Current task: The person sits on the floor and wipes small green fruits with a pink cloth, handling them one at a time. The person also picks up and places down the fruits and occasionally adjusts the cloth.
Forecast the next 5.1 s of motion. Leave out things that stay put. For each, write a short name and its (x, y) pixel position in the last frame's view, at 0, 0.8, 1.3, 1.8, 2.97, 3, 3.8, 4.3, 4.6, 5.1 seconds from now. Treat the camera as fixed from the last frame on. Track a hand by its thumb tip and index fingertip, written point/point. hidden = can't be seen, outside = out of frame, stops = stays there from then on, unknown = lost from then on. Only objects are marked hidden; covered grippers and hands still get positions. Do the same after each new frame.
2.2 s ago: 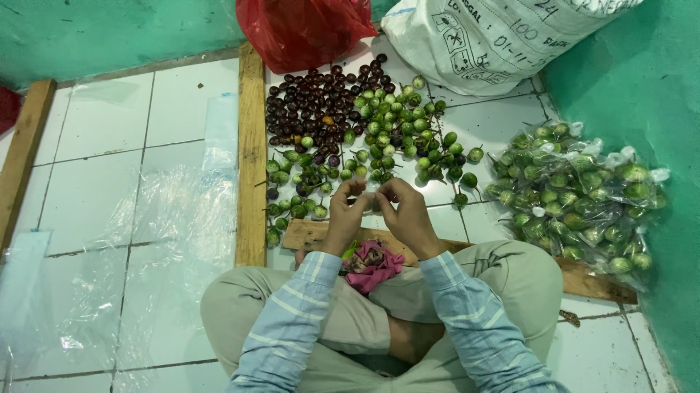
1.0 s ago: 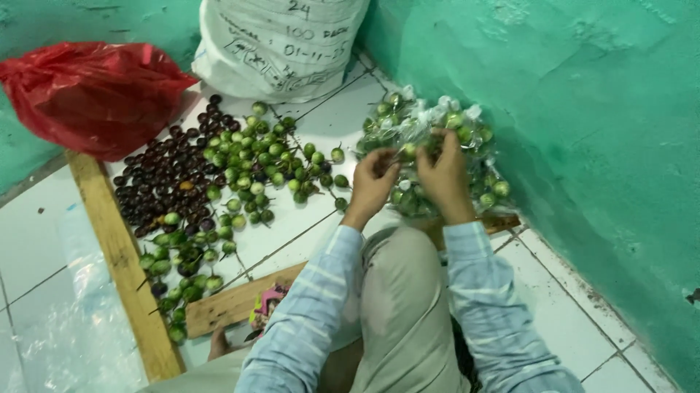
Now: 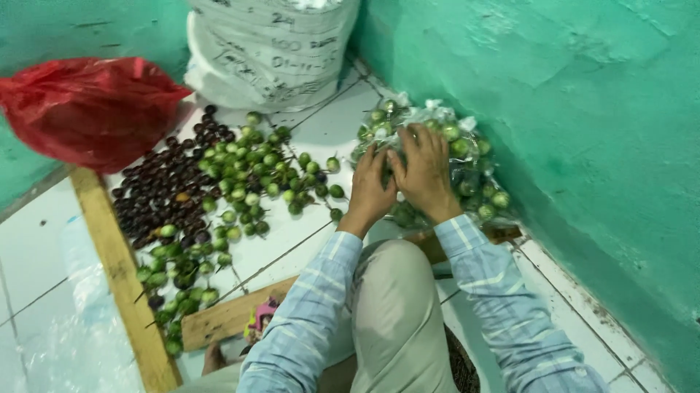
pink cloth: (262, 318) (271, 320) (253, 329) (259, 317) (262, 283) (262, 284) (221, 277) (252, 255) (232, 275) (235, 281)
small round green fruit: (209, 296) (209, 296) (209, 296) (209, 296) hidden hidden (240, 276) (242, 266) (246, 271) (238, 281)
left hand: (395, 177)/(389, 147) (278, 309)/(271, 302) (259, 303)/(260, 316) (228, 289)/(235, 319) (224, 286)/(216, 286) (225, 287)/(216, 287) (239, 270)/(241, 268) (237, 272)/(243, 275) (239, 273)/(244, 274) (228, 286)/(234, 285)
right hand: (387, 152)/(397, 130) (273, 317)/(278, 291) (264, 329)/(269, 305) (247, 298)/(258, 288) (263, 246)/(258, 261) (264, 247)/(258, 261) (229, 286)/(234, 274) (261, 233)/(259, 248) (230, 289)/(243, 289) (234, 253)/(231, 255)

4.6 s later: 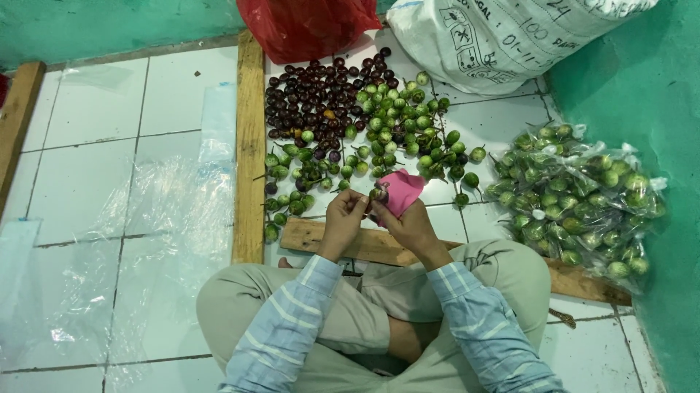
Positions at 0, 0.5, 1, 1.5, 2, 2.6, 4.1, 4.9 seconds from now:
pink cloth: (397, 193) (412, 198) (399, 198) (404, 196) (410, 197) (419, 193) (495, 168) (464, 168)
small round green fruit: (374, 199) (378, 202) (375, 206) (375, 199) (376, 199) (384, 207) (379, 222) (379, 222)
small round green fruit: (462, 200) (462, 200) (462, 200) (462, 200) (462, 200) (462, 200) (451, 192) (428, 174)
left hand: (366, 198)/(367, 201) (368, 202)/(371, 205) (380, 210)/(378, 203) (368, 199)/(371, 193) (369, 199)/(376, 191) (384, 206)/(385, 199) (451, 213)/(453, 195) (427, 179)/(418, 163)
right hand: (372, 205)/(379, 211) (412, 176)/(393, 177) (378, 199)/(385, 205) (385, 197)/(382, 185) (412, 182)/(402, 188) (397, 185)/(398, 198) (504, 151)/(505, 146) (446, 157)/(439, 159)

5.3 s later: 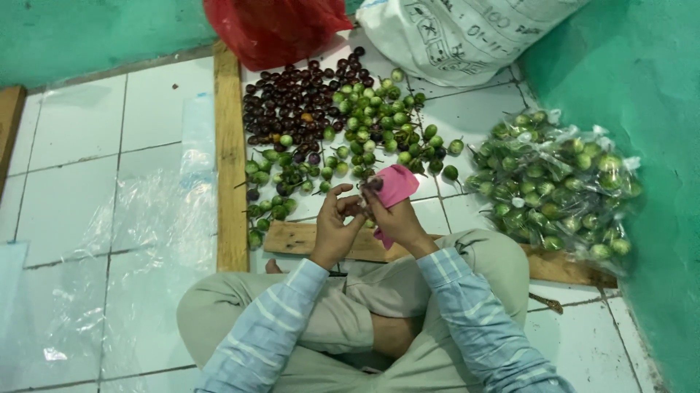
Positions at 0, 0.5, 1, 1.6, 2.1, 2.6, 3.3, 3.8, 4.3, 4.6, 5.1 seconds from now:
pink cloth: (392, 191) (380, 198) (388, 200) (384, 188) (387, 188) (378, 205) (374, 198) (384, 195) (373, 197) (390, 192) (366, 205)
small round green fruit: (362, 203) (358, 205) (365, 208) (363, 216) (369, 210) (355, 216) (354, 217) (355, 202) (358, 218) (360, 207) (355, 222)
left hand: (364, 213)/(352, 188) (363, 213)/(365, 187) (366, 217)/(364, 193) (365, 209)/(368, 209) (370, 211)/(369, 202) (371, 219)/(364, 209) (359, 210)/(362, 208) (348, 202)/(357, 193) (357, 205)/(366, 212) (355, 204)/(362, 207) (360, 214)/(364, 218)
right hand: (366, 190)/(363, 195) (350, 195)/(349, 194) (364, 194)/(367, 220) (357, 203)/(365, 190) (369, 194)/(373, 188) (364, 212)/(365, 206) (349, 220)/(357, 197) (378, 195)/(373, 190) (357, 213)/(369, 212) (367, 198)/(369, 207) (360, 229)/(364, 213)

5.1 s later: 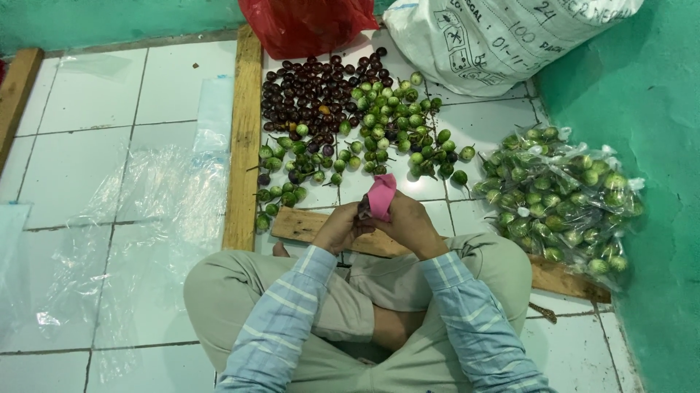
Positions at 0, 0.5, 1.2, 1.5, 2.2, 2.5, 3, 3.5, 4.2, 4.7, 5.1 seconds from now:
pink cloth: (380, 198) (419, 185) (455, 177) (462, 176) (466, 168) (471, 167) (396, 170) (385, 192) (388, 192) (397, 185) (395, 193)
small round green fruit: hidden hidden hidden hidden (420, 170) (416, 169) (377, 193) (363, 198) (368, 202) stops
left hand: (370, 207)/(374, 211) (364, 200)/(365, 199) (376, 213)/(366, 210) (382, 208)/(365, 209) (426, 182)/(421, 167) (423, 171)/(413, 164) (373, 192)/(377, 188) (359, 200)/(364, 186) (377, 211)/(374, 198) (364, 195)/(369, 194) (366, 193)/(376, 197)
right hand: (371, 220)/(377, 205) (403, 207)/(409, 196) (489, 159)/(468, 165) (490, 162)/(477, 160) (481, 153)/(476, 151) (485, 155)/(478, 150) (382, 171)/(382, 161) (364, 202)/(366, 199) (369, 198)/(371, 195) (380, 194)/(367, 206) (380, 197)/(378, 199)

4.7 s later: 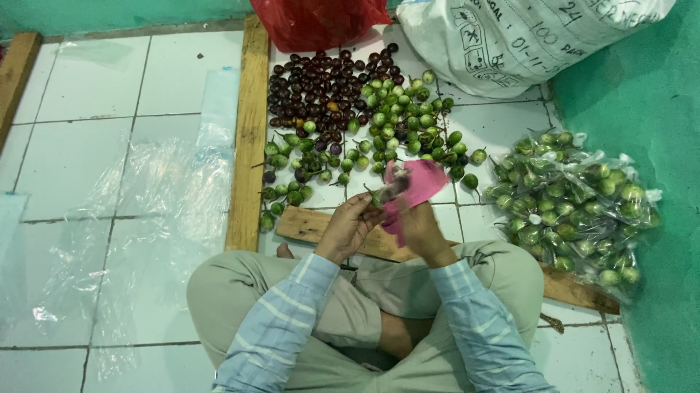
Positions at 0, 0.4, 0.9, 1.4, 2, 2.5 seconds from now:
pink cloth: (411, 190) (406, 197) (405, 199) (415, 197) (416, 196) (393, 197)
small round green fruit: (377, 199) (378, 204) (386, 202) (387, 199) (393, 206) (371, 214)
left hand: (373, 198)/(378, 196) (375, 196)/(386, 201) (377, 200)/(383, 193) (385, 201)/(389, 185) (399, 220)/(390, 190) (375, 202)/(383, 213)
right hand: (394, 200)/(378, 210) (390, 200)/(388, 203) (383, 204)/(382, 211) (405, 186)/(393, 186) (403, 190)/(401, 198) (364, 210)/(387, 182)

